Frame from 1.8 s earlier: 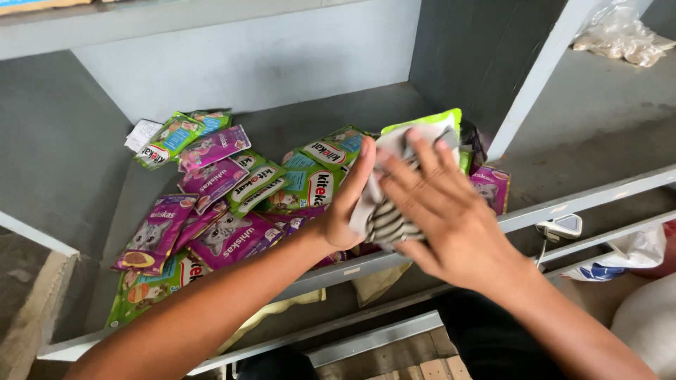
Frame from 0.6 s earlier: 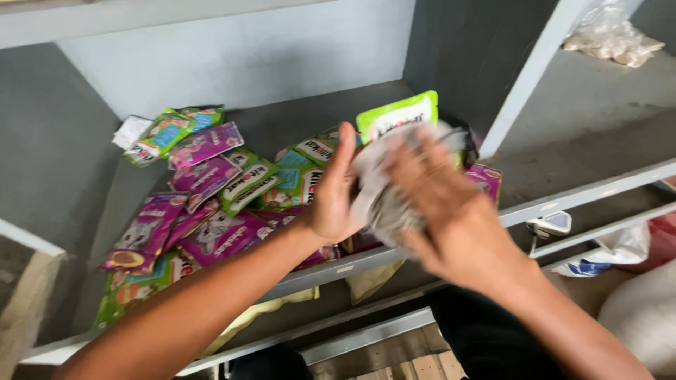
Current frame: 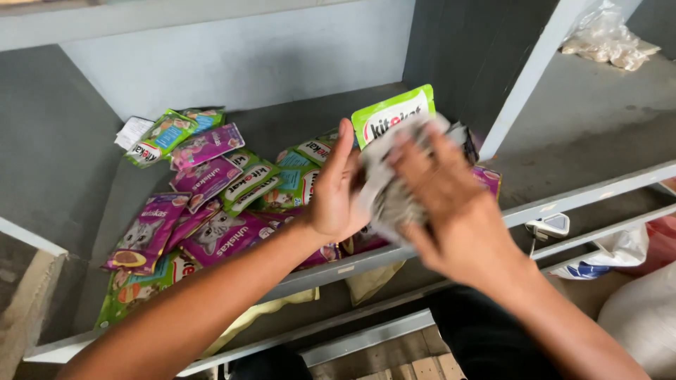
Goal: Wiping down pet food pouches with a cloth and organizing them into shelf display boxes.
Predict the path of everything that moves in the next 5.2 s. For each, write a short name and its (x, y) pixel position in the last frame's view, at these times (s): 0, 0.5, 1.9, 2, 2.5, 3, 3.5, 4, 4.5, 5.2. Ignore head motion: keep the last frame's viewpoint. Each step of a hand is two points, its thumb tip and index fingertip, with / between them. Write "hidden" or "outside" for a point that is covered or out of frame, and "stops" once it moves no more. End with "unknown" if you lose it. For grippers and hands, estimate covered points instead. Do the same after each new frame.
striped grey and white cloth: (399, 182) (388, 193) (397, 177) (379, 190) (397, 179) (372, 219) (392, 185) (384, 194) (392, 183) (433, 161)
green Kitekat Junior pouch: (397, 129) (393, 135) (373, 124) (378, 123) (382, 128) (372, 129) (357, 126) (358, 121) (355, 123) (368, 136)
left hand: (341, 128)/(408, 129) (338, 132)/(406, 143) (348, 127)/(382, 121) (348, 130)/(379, 124) (358, 136)/(392, 135) (338, 127)/(369, 118) (320, 115)/(373, 106) (317, 114)/(360, 102) (319, 114)/(369, 103) (334, 121)/(379, 114)
right hand: (409, 224)/(394, 162) (400, 228)/(381, 174) (406, 215)/(383, 158) (399, 228)/(374, 171) (406, 212)/(389, 152) (399, 244)/(362, 194) (409, 223)/(386, 160) (408, 229)/(381, 178) (411, 225)/(391, 167) (435, 197)/(425, 141)

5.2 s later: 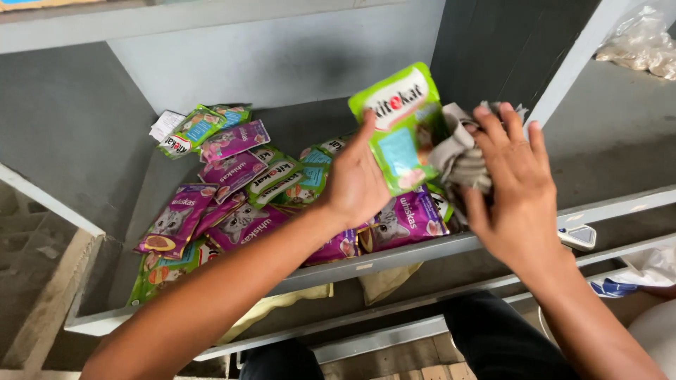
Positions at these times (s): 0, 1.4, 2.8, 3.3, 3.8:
striped grey and white cloth: (467, 156) (493, 166) (422, 187) (431, 170) (415, 190)
green Kitekat Junior pouch: (401, 129) (439, 137) (451, 123) (434, 116) (410, 117)
left hand: (368, 112)/(413, 107) (410, 126)/(437, 127) (388, 132)/(442, 132) (398, 133)/(448, 122) (382, 122)/(412, 118)
right hand: (466, 192)/(460, 135) (483, 150)/(480, 156) (416, 224)/(410, 149) (422, 204)/(432, 132) (420, 225)/(406, 162)

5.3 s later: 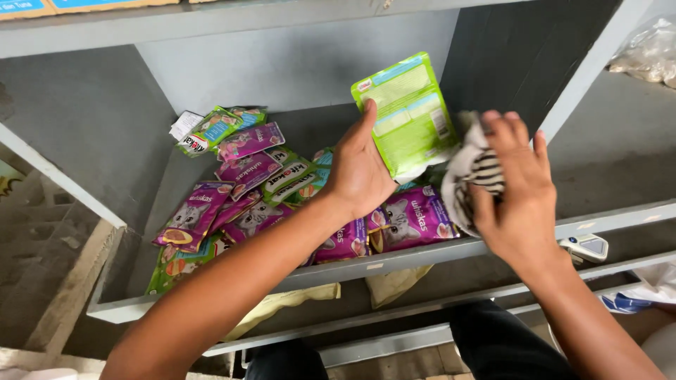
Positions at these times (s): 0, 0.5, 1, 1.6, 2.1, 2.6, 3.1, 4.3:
striped grey and white cloth: (473, 174) (434, 191) (441, 188) (369, 196) (357, 215) (353, 220) (349, 222) (347, 229)
green Kitekat Junior pouch: (407, 116) (424, 127) (459, 60) hidden outside outside outside outside
left hand: (370, 102)/(418, 97) (411, 133)/(432, 86) (405, 96)/outside unknown
right hand: (477, 190)/(484, 126) (401, 220)/(444, 138) (488, 153)/(450, 93) (363, 210)/(362, 181) (370, 238)/(347, 196) (370, 238)/(347, 196) (368, 239)/(342, 199) (365, 247)/(347, 203)

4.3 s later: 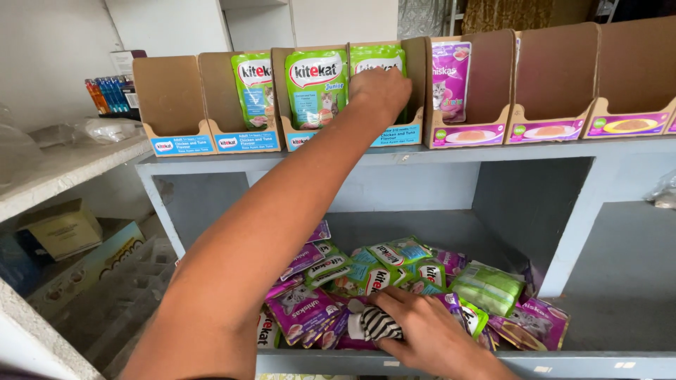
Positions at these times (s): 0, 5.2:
striped grey and white cloth: (375, 323) (465, 374)
right hand: (389, 344)/(377, 298) outside/(455, 339)

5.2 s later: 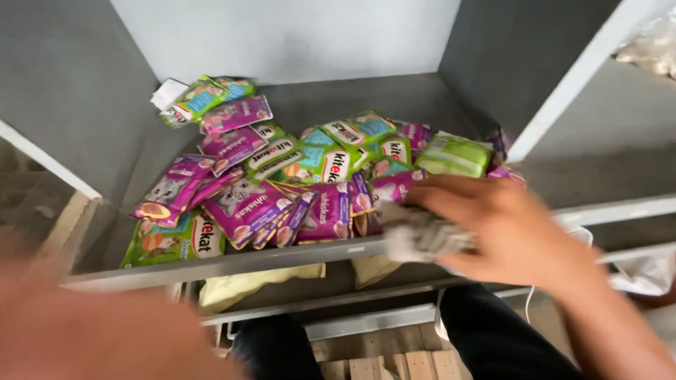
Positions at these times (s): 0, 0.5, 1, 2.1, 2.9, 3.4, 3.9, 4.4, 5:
striped grey and white cloth: (423, 234) (667, 341) (653, 233) (499, 140) (482, 115) (414, 130) (425, 130) (423, 131) (416, 150)
green Kitekat Junior pouch: (454, 156) (454, 156) (451, 148) (454, 113) (429, 111) (406, 106) (401, 109) (412, 107) (432, 97)
right hand: (437, 245)/(413, 200) (598, 285)/(669, 301) (655, 219)/outside (476, 136)/(475, 127) (445, 169)/(489, 111) (396, 162)/(407, 111) (404, 155)/(439, 92) (402, 159)/(417, 105) (404, 170)/(412, 116)

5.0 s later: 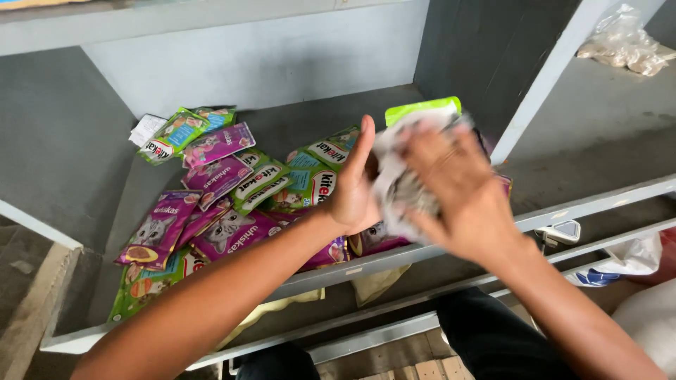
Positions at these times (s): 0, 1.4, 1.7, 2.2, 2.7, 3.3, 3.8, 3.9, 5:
striped grey and white cloth: (410, 179) (432, 155) (426, 154) (408, 186) (438, 161) (429, 161) (405, 178) (425, 160) (409, 179)
green Kitekat Junior pouch: (423, 129) (399, 148) (396, 149) (430, 135) (407, 154) (401, 157) (419, 123) (399, 135) (429, 127)
left hand: (366, 123)/(429, 127) (368, 125)/(441, 128) (364, 122)/(435, 125) (376, 128)/(421, 135) (388, 135)/(442, 124) (380, 133)/(431, 116) (360, 123)/(415, 128) (356, 115)/(438, 118) (369, 123)/(435, 130)
right hand: (400, 201)/(403, 146) (419, 184)/(428, 121) (413, 184)/(418, 125) (394, 231)/(389, 167) (416, 187)/(429, 128) (414, 185)/(425, 126) (396, 214)/(393, 157) (413, 184)/(422, 126) (391, 224)/(392, 157)

